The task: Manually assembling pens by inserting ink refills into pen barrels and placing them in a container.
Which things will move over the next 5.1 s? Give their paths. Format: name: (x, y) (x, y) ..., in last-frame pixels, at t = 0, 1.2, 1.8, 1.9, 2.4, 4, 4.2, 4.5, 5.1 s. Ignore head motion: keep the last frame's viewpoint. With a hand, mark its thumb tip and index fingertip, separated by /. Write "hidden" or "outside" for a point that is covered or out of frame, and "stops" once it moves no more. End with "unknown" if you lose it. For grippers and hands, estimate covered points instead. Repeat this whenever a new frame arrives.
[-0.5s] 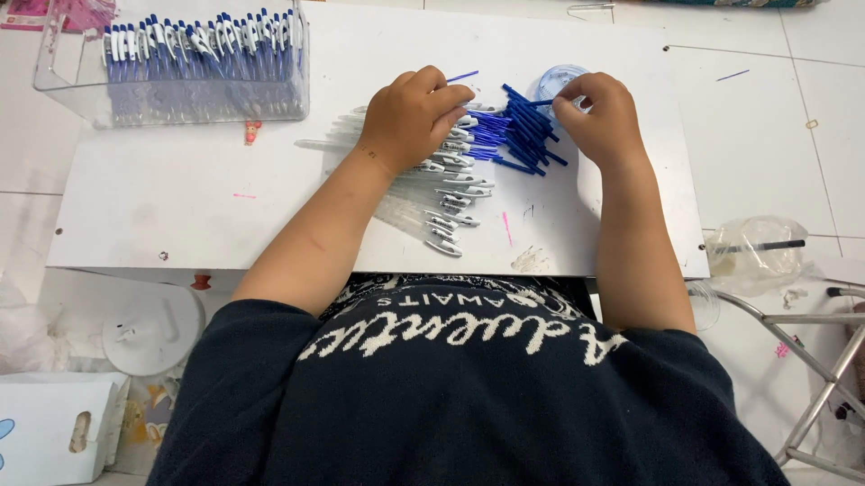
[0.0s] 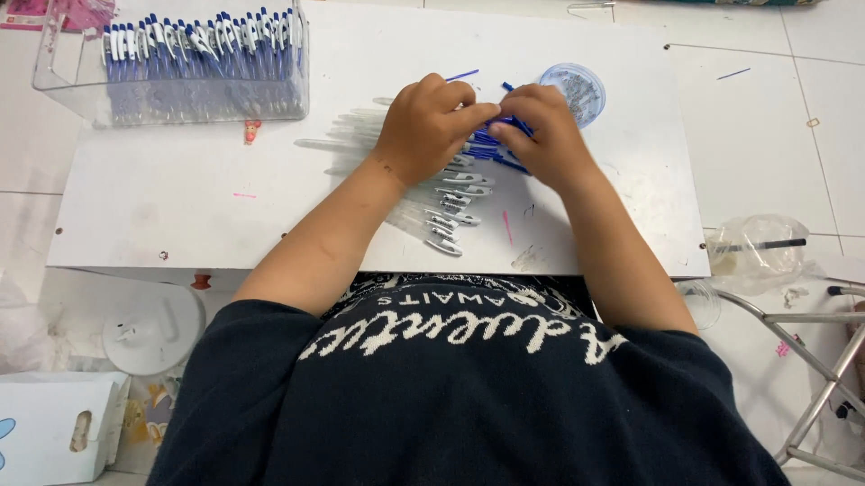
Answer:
clear pen barrel with white clip: (431, 108) (386, 82) (429, 105) (434, 107) (422, 121) hidden hidden hidden hidden
clear pen barrel with white clip: hidden hidden hidden hidden hidden (451, 107) (451, 107) (434, 114) (390, 91)
thin blue ink refill: hidden (506, 105) (485, 113) hidden hidden hidden hidden hidden hidden
left hand: (473, 109)/(490, 108) (429, 81)/(442, 77) (467, 112)/(483, 109) (460, 114)/(471, 103) (460, 123)/(459, 131) unknown
right hand: (496, 124)/(497, 115) (535, 107)/(525, 106) (500, 110)/(501, 115) (532, 92)/(530, 97) (571, 103)/(567, 99) (630, 79)/(636, 61) (610, 67)/(606, 55) (507, 113)/(498, 114) (573, 90)/(570, 93)

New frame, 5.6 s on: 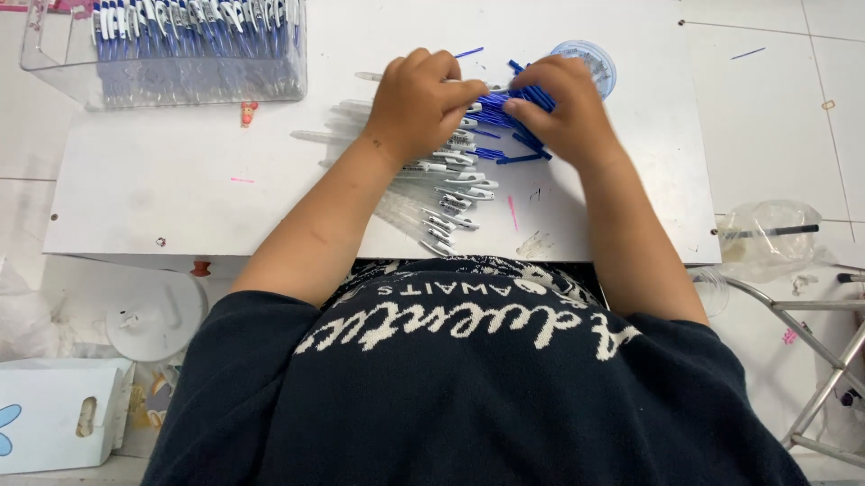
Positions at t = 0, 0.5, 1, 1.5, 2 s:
clear pen barrel with white clip: (419, 84) (379, 67) (430, 72) (441, 53) (445, 77)
left hand: (464, 93)/(483, 93) (430, 61)/(444, 61) (479, 85)/(504, 77) (467, 83)/(503, 99) (472, 94)/(491, 89)
right hand: (509, 102)/(513, 91) (529, 83)/(526, 91) (522, 73)/(496, 105) (520, 61)/(515, 117) (522, 73)/(526, 104)

